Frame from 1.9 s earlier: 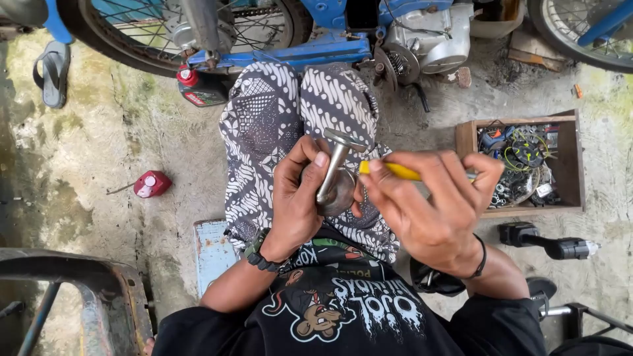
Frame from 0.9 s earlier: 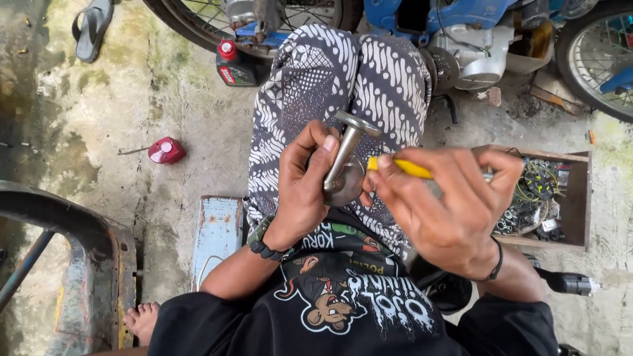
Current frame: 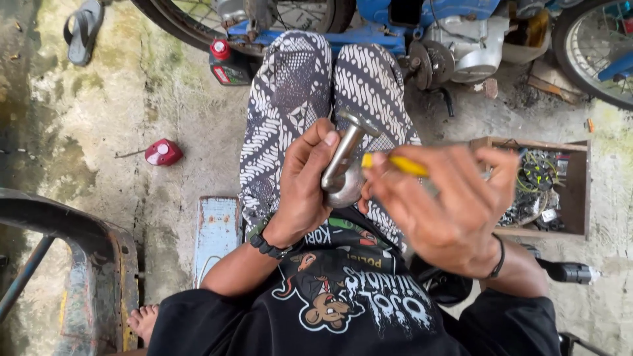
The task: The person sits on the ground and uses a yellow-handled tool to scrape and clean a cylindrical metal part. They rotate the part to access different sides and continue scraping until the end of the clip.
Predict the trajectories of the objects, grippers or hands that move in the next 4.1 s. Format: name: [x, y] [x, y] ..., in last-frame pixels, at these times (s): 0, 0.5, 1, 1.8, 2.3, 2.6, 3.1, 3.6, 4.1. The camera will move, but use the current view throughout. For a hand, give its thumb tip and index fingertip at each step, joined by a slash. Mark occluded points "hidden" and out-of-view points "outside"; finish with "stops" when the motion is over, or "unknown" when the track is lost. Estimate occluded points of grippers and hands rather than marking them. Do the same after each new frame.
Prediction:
silver metal part with stem and domed head: [341, 162] [348, 163] [350, 161] [356, 160] [361, 162] [367, 159] [369, 156] stops
yellow utility knife: [405, 165] [422, 161] [412, 173] [434, 159] [438, 163] [436, 173] [436, 172] [456, 158] [452, 160]
left hand: [335, 140]/[341, 152] [345, 142]/[338, 155] [347, 138]/[340, 154] [352, 145]/[344, 156] [356, 144]/[347, 158] [362, 141]/[351, 156] [364, 139]/[355, 155] [370, 142]/[357, 152] [370, 144]/[355, 154]
right hand: [358, 166]/[383, 170] [372, 160]/[403, 166] [361, 172]/[390, 173] [384, 154]/[410, 159] [386, 158]/[419, 166] [388, 169]/[403, 167] [385, 170]/[417, 178] [402, 145]/[435, 160] [403, 148]/[438, 170]

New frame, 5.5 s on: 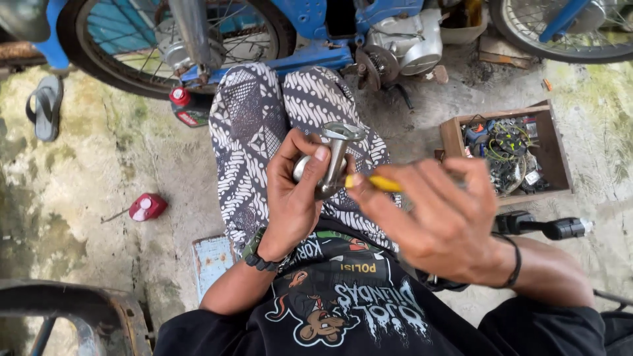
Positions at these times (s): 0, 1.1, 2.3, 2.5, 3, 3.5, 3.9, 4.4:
silver metal part with stem and domed head: [332, 163] [350, 176] [350, 173] [351, 177] [350, 185] [342, 171] [335, 168] [330, 164]
yellow utility knife: [386, 184] [409, 186] [425, 169] [429, 175] [407, 185] [414, 182] [401, 184] [392, 196]
left hand: [326, 152]/[318, 162] [345, 173]/[342, 176] [344, 168]/[341, 169] [347, 171]/[344, 173] [344, 185]/[337, 191] [338, 169]/[332, 170] [329, 162]/[324, 168] [322, 158]/[318, 163]
right hand: [346, 188]/[364, 183] [367, 201]/[382, 181] [373, 168]/[407, 177] [379, 168]/[407, 181] [365, 181]/[387, 184] [382, 191]/[392, 167] [380, 195]/[378, 172] [382, 202]/[366, 177]

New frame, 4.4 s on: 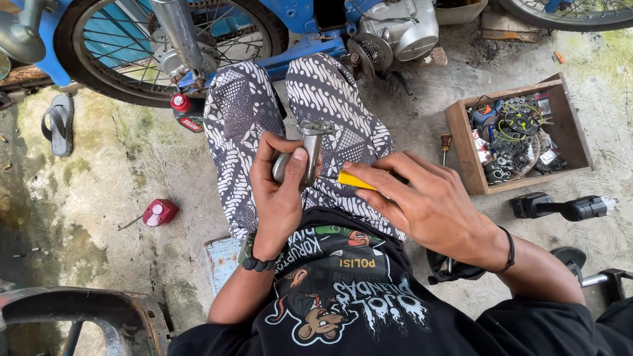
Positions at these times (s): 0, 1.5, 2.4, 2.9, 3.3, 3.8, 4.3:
yellow utility knife: [374, 184] [363, 194] [365, 191] [378, 182] [379, 190] [380, 175] [365, 203]
left hand: [300, 151]/[298, 156] [293, 152]/[299, 157] [284, 165]/[291, 169] [288, 163]/[297, 167] [296, 169]/[304, 171] [296, 161]/[302, 165] [292, 167]/[304, 167]
right hand: [365, 190]/[346, 167] [357, 206]/[334, 185] [355, 203]/[334, 181] [361, 194]/[342, 168] [388, 198]/[346, 177] [399, 186]/[344, 162] [383, 214]/[328, 190]

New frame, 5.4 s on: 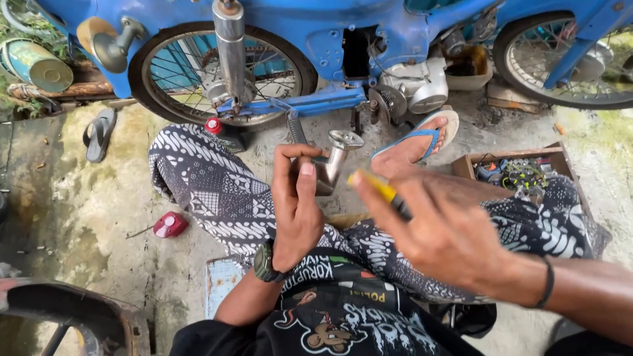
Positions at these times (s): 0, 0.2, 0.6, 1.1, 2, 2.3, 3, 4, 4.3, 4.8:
silver metal part with stem and domed head: [332, 166] [332, 165] [334, 165] [335, 162] [333, 164] [331, 162] [331, 161] [325, 158] [323, 160] [319, 161]
yellow utility knife: [387, 194] [391, 188] [393, 183] [382, 201] [394, 185] [384, 195] [380, 198] [377, 203] [376, 205] [380, 197]
left hand: [305, 165]/[318, 156] [306, 166]/[317, 157] [309, 172]/[318, 157] [313, 175]/[319, 163] [316, 176]/[318, 163] [313, 174]/[315, 163] [309, 171]/[317, 158] [301, 169]/[309, 156] [296, 167]/[307, 156] [287, 160]/[302, 154]
right hand: [403, 196]/[360, 177] [396, 192]/[363, 172] [396, 185]/[364, 161] [390, 209]/[352, 186] [387, 192]/[365, 166] [390, 203]/[353, 178] [375, 211]/[350, 185] [377, 212]/[345, 189] [366, 220]/[345, 193] [368, 214]/[348, 182]

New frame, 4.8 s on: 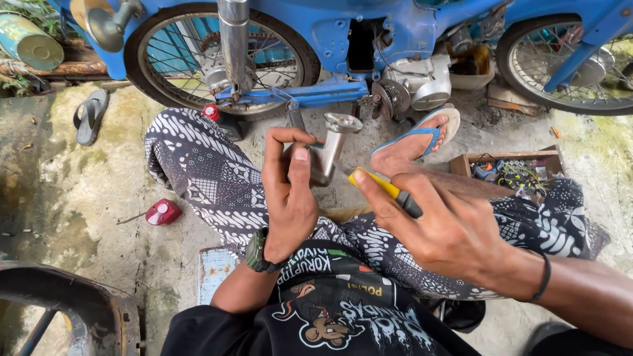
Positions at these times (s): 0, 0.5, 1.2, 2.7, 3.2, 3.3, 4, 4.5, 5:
yellow utility knife: [390, 191] [378, 205] [381, 195] [383, 190] [387, 182] [382, 192] [384, 186] [392, 166] [385, 181]
left hand: [297, 149]/[311, 144] [296, 144]/[310, 144] [306, 139]/[311, 146] [304, 139]/[313, 146] [306, 141]/[312, 147] [304, 143]/[312, 148] [303, 142]/[310, 147] [315, 144]/[326, 137] [317, 145]/[326, 137]
right hand: [376, 208]/[357, 174] [369, 214]/[346, 191] [384, 200]/[354, 182] [370, 202]/[353, 175] [373, 193]/[360, 165] [370, 205]/[351, 176] [375, 191]/[361, 167] [381, 177]/[372, 149] [379, 194]/[361, 162]

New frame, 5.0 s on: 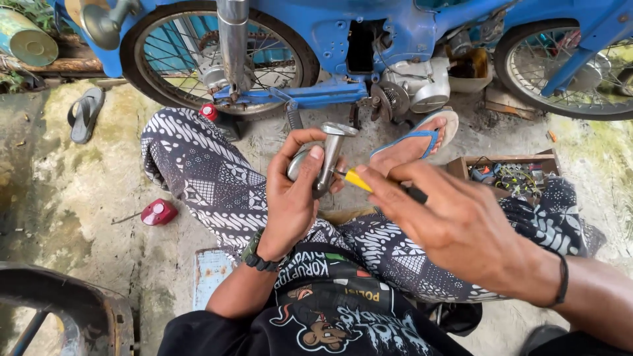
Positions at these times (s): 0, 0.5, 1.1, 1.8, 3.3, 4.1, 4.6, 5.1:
silver metal part with stem and domed head: [326, 161] [329, 160] [330, 161] [328, 162] [326, 161] [344, 173] [338, 180] [345, 155]
yellow utility knife: [387, 188] [397, 175] [392, 190] [389, 194] [393, 176] [431, 198] [402, 202] [403, 186]
left hand: [318, 151]/[327, 142] [323, 152]/[329, 143] [323, 153]/[328, 144] [321, 151]/[330, 146] [319, 146]/[335, 139] [344, 154]/[339, 160] [335, 160]/[341, 161] [339, 163]/[345, 151]
right hand: [380, 201]/[363, 168] [387, 189]/[377, 155] [382, 202]/[365, 172] [379, 204]/[360, 176] [382, 189]/[372, 153] [421, 208]/[414, 168] [393, 208]/[386, 179] [400, 190]/[398, 166]

